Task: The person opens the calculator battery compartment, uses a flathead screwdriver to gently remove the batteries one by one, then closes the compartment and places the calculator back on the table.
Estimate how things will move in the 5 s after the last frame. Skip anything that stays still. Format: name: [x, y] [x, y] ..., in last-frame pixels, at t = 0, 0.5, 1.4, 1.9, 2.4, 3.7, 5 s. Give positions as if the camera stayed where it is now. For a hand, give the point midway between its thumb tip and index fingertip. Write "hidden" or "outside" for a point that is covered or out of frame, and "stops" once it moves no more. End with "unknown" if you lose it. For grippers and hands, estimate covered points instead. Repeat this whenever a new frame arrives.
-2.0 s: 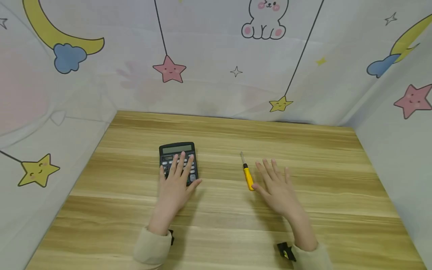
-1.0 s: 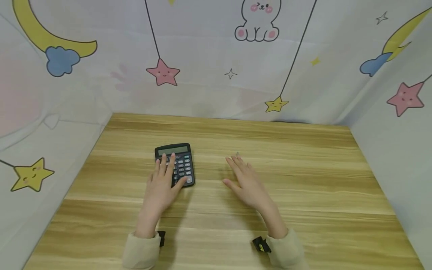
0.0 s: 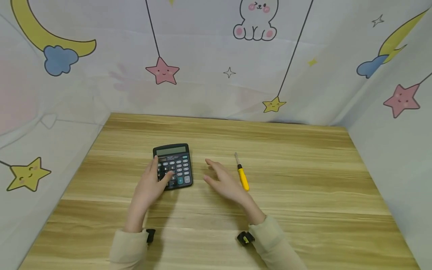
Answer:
left hand: [160, 162] [156, 163] [154, 167] [153, 167] [153, 169] [152, 168] [152, 163]
right hand: [202, 167] [195, 165] [185, 163] [184, 162] [185, 161] [185, 157] [186, 153]

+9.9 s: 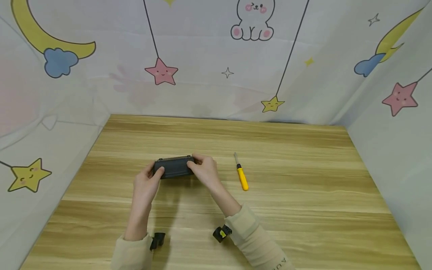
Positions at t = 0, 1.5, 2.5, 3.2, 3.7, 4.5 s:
left hand: [155, 163] [161, 174] stops
right hand: [187, 157] [186, 166] [186, 167] [186, 168] [186, 168] [177, 169]

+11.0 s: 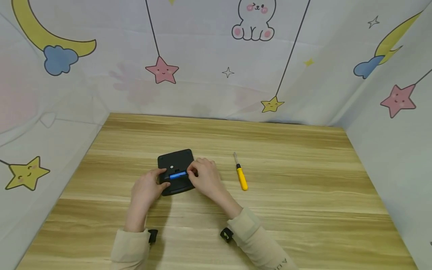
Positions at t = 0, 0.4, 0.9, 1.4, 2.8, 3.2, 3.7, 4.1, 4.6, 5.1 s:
small black battery cover: [193, 173] [198, 175] [202, 178] [202, 186] [204, 192] stops
right hand: [185, 171] [189, 174] [194, 177] [199, 180] [201, 185] [201, 185] [201, 184] [202, 182] [207, 181] [215, 177]

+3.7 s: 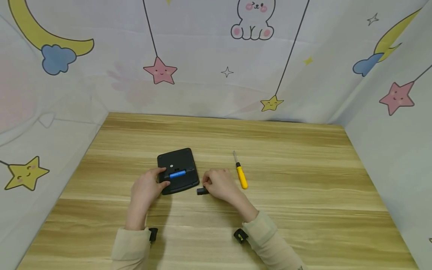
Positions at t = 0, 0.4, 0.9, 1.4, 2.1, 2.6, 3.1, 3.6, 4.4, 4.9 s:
right hand: [201, 183] [202, 181] [207, 180] [215, 176] [225, 177] [234, 174] stops

